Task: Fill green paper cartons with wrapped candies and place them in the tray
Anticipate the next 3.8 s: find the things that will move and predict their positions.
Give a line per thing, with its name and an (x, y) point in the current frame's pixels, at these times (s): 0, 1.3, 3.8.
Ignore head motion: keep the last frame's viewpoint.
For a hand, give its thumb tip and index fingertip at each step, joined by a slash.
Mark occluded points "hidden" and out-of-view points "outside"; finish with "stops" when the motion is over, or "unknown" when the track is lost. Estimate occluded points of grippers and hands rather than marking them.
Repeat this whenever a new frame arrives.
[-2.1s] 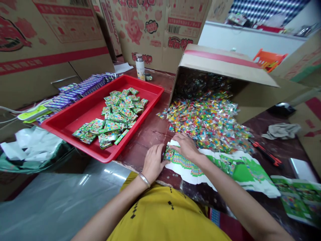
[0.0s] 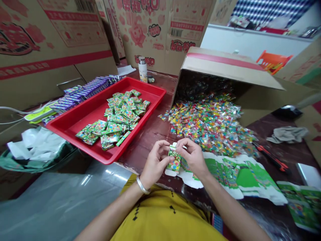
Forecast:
green paper carton: (174, 161) (165, 146) (212, 185)
left hand: (174, 157)/(169, 146) (165, 152)/(164, 148) (127, 185)/(115, 149)
right hand: (175, 148)/(178, 149) (189, 126)/(187, 126) (218, 176)/(211, 165)

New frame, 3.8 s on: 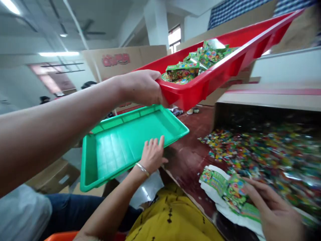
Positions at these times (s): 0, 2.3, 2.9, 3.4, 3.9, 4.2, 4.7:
green paper carton: (236, 193) (184, 140) stops
green paper carton: hidden hidden hidden (212, 176) (214, 167) (212, 171) (213, 171)
green plastic tray: (129, 144) (167, 136) stops

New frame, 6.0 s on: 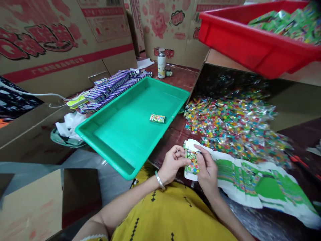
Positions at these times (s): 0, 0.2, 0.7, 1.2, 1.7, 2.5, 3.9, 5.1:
green paper carton: (192, 161) (190, 160) (193, 162) (192, 158) (193, 158) (191, 143) (199, 153) (148, 121)
left hand: (193, 163)/(184, 154) (192, 162)/(185, 147) (192, 160)/(188, 149) (193, 157)/(188, 146) (192, 155)/(193, 148) (192, 150)/(191, 144) (200, 157)/(194, 144) (178, 144)/(175, 121)
right hand: (199, 155)/(195, 147) (198, 157)/(195, 148) (199, 153)/(199, 150) (196, 149)/(198, 149) (196, 153)/(196, 151) (225, 134)/(225, 134) (205, 147)/(207, 143) (197, 142)/(197, 139)

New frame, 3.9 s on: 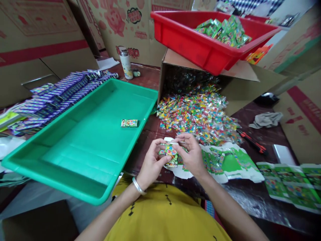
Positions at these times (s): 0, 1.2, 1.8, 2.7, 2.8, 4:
green paper carton: (170, 153) (112, 132) stops
green paper carton: hidden (165, 149) (168, 150) (171, 150) (170, 150) (170, 159)
left hand: (172, 157)/(166, 144) (151, 148)/(142, 126) (166, 156)/(164, 152) (171, 153)/(172, 149) (169, 152)/(168, 143) (171, 159)/(168, 143)
right hand: (175, 145)/(177, 140) (171, 140)/(171, 138) (173, 139)/(174, 140) (178, 152)/(182, 144) (176, 151)/(179, 146) (172, 145)/(175, 150)

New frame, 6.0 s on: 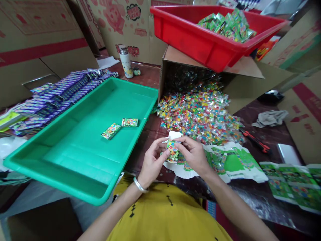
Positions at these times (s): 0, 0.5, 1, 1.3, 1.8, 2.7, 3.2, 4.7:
green paper carton: (173, 149) (173, 155) (171, 155) (171, 155) (109, 130) stops
green paper carton: hidden hidden hidden hidden (165, 151) (167, 155) (172, 160) (169, 156)
left hand: (171, 152)/(168, 140) (172, 155)/(171, 146) (170, 154)/(166, 142) (170, 155)/(170, 141) (149, 143)/(137, 122) (166, 159)/(173, 145) (176, 162)/(179, 159) (169, 155)/(166, 140)
right hand: (176, 145)/(174, 144) (176, 146)/(172, 146) (172, 142)/(175, 143) (172, 141)/(174, 147) (170, 142)/(171, 138) (174, 151)/(171, 139) (177, 163)/(184, 163) (173, 144)/(174, 149)

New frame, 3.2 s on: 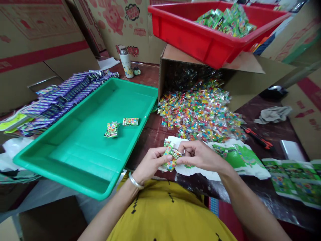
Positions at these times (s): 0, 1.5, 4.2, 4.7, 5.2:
green paper carton: (171, 157) (168, 153) (171, 150) (170, 142) (142, 136)
left hand: (176, 158)/(178, 156) (169, 152)/(165, 137) (170, 148)/(164, 135) unknown
right hand: (177, 160)/(183, 159) (172, 141)/(173, 146) (168, 137)/(172, 137) (169, 142)/(170, 141) (192, 131)/(189, 122)

